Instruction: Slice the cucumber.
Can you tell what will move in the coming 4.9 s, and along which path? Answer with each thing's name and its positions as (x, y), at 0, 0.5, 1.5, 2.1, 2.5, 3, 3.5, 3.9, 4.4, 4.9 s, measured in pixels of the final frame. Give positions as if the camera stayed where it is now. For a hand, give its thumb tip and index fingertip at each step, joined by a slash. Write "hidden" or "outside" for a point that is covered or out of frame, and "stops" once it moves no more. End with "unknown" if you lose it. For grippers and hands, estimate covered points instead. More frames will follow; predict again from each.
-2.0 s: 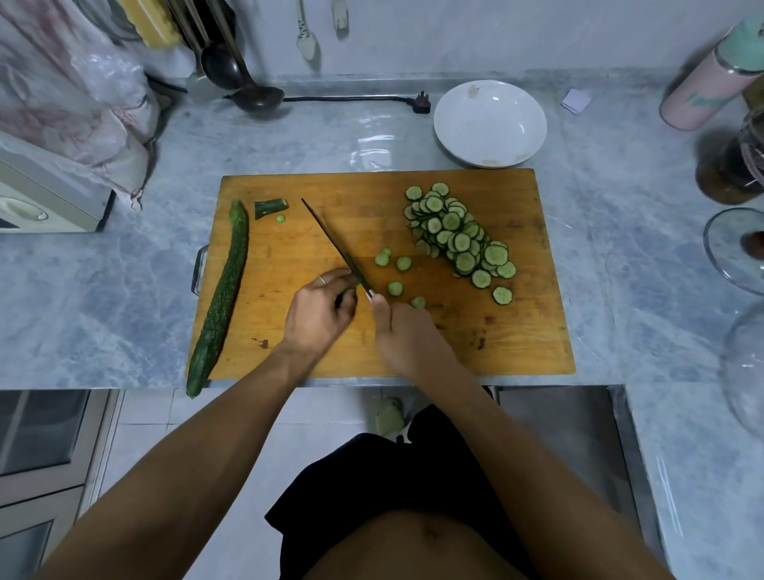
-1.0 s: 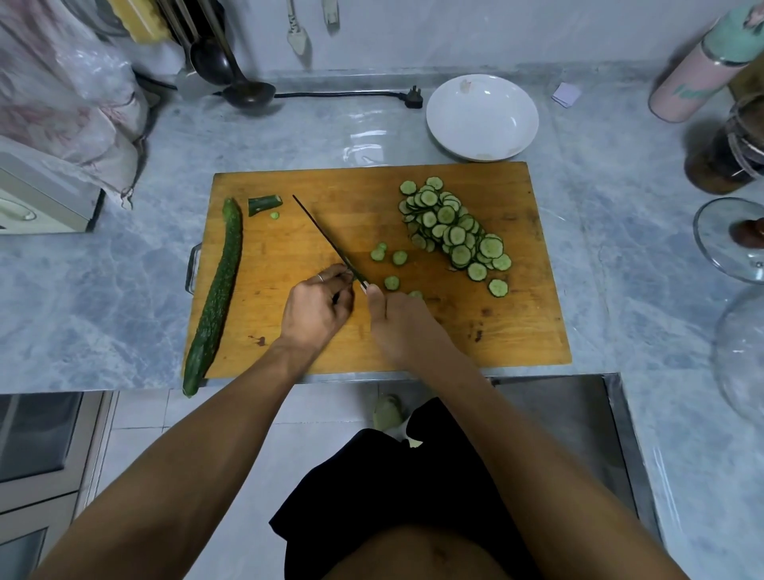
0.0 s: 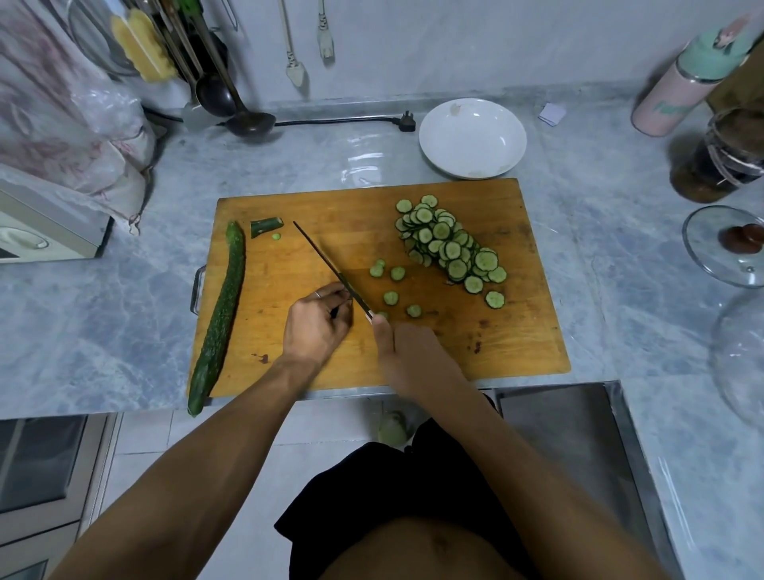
right hand: (374, 313)/(382, 356) (362, 304)/(369, 343) (373, 306)/(387, 354) (362, 301)/(367, 345) (374, 311)/(380, 355) (367, 299)/(369, 341) (367, 305)/(376, 351) (369, 315)/(379, 358) (364, 303)/(367, 338) (372, 302)/(377, 351)

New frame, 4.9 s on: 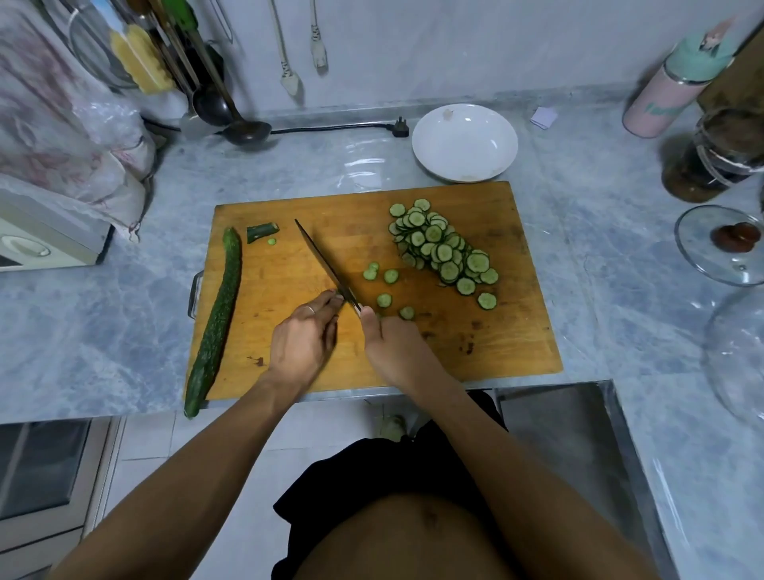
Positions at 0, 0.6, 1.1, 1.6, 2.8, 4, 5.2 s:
black cleaver knife: (331, 270) (327, 279) (320, 271) (339, 256) (387, 311) (410, 318) (384, 313)
cut cucumber with light green end: hidden (324, 327) (323, 327) (320, 313) (309, 361) (309, 361) (303, 309)
small cucumber slices: (386, 287) (386, 287) (386, 287) (386, 287) (426, 295) (449, 294) (413, 280)
left hand: (332, 320)/(340, 298) (330, 322)/(339, 306) (330, 324)/(339, 311) (331, 309)/(334, 293) (421, 288)/(426, 264) (399, 286)/(438, 290) (311, 308)/(292, 293)
right hand: (363, 304)/(369, 352) (362, 317)/(378, 364) (352, 304)/(361, 346) (374, 296)/(390, 343) (416, 340)/(446, 334) (431, 346)/(458, 336) (433, 324)/(435, 373)

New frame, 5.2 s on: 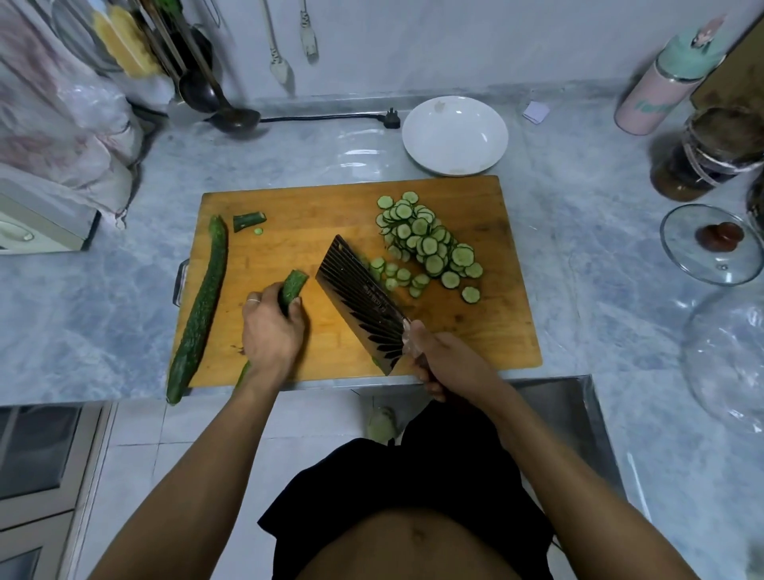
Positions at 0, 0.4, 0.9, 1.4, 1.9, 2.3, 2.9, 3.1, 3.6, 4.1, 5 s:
black cleaver knife: (364, 305) (390, 253) (362, 275) (327, 279) (323, 275) (319, 266) (320, 270) (317, 270) (319, 266) (326, 270) (319, 259)
cut cucumber with light green end: (286, 299) (260, 347) stops
left hand: (294, 298)/(276, 284) (307, 306)/(299, 280) (330, 308)/(322, 294) (330, 298)/(330, 294) stops
right hand: (412, 317)/(413, 364) (431, 269)/(434, 317) (394, 308)/(409, 353) (365, 323)/(381, 357) (358, 320)/(371, 356) (348, 307)/(356, 347) (352, 317)/(361, 356) (352, 319)/(362, 357) (349, 307)/(358, 345) (360, 315)/(367, 355) (350, 300)/(358, 343)

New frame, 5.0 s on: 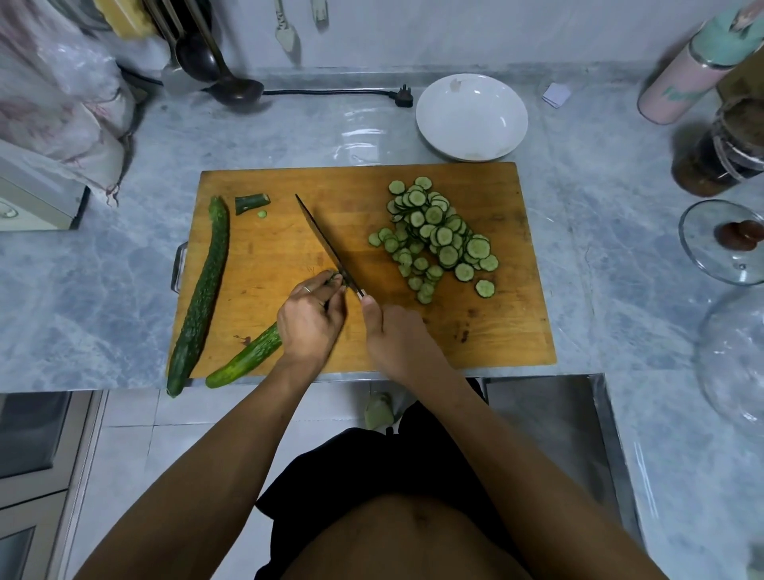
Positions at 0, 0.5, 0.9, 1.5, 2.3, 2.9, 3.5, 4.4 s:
cut cucumber with light green end: (267, 341) (267, 342) (267, 342) (267, 342) (266, 343) (262, 344) (252, 348) (255, 347)
left hand: (337, 293)/(338, 283) (338, 296)/(340, 285) (338, 296)/(341, 284) (336, 296)/(340, 284) (336, 287)/(341, 276) (333, 287)/(341, 281) (324, 281)/(336, 274) (329, 280)/(337, 273)
right hand: (364, 293)/(371, 338) (373, 281)/(378, 338) (373, 287)/(382, 350) (364, 281)/(373, 342) (363, 289)/(376, 341) (358, 292)/(363, 333) (359, 294)/(371, 348) (360, 287)/(371, 342)

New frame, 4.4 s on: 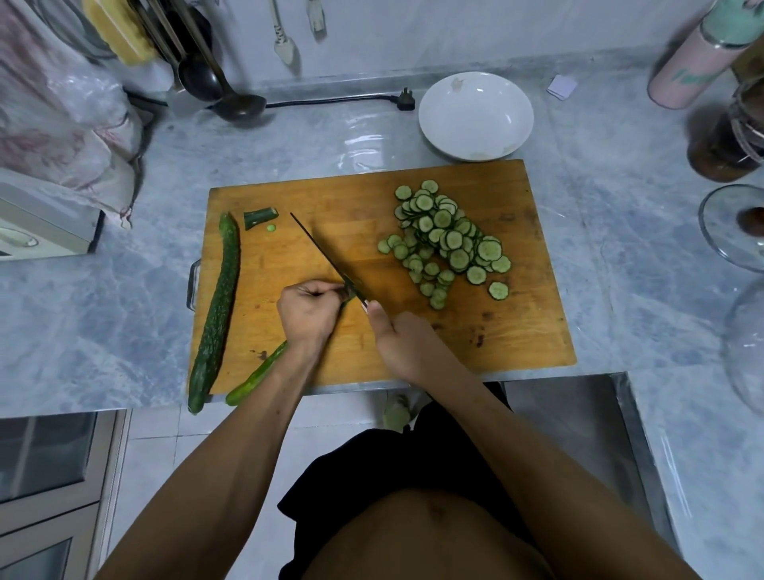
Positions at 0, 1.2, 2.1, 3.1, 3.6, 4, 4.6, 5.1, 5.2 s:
black cleaver knife: (333, 263) (330, 278) (329, 271) (325, 269) (323, 278) (323, 270) (322, 270) (314, 279) (318, 276)
left hand: (340, 291)/(347, 283) (333, 293)/(339, 284) (332, 294)/(338, 283) (332, 301)/(340, 286) (335, 296)/(343, 292) (330, 301)/(341, 287) (331, 302)/(339, 288) (335, 293)/(339, 300) (334, 296)/(339, 296)
right hand: (371, 298)/(385, 353) (372, 314)/(392, 368) (371, 309)/(385, 363) (365, 304)/(378, 360) (367, 315)/(384, 370) (367, 307)/(383, 360) (363, 306)/(377, 360) (357, 318)/(375, 369) (360, 316)/(376, 368)

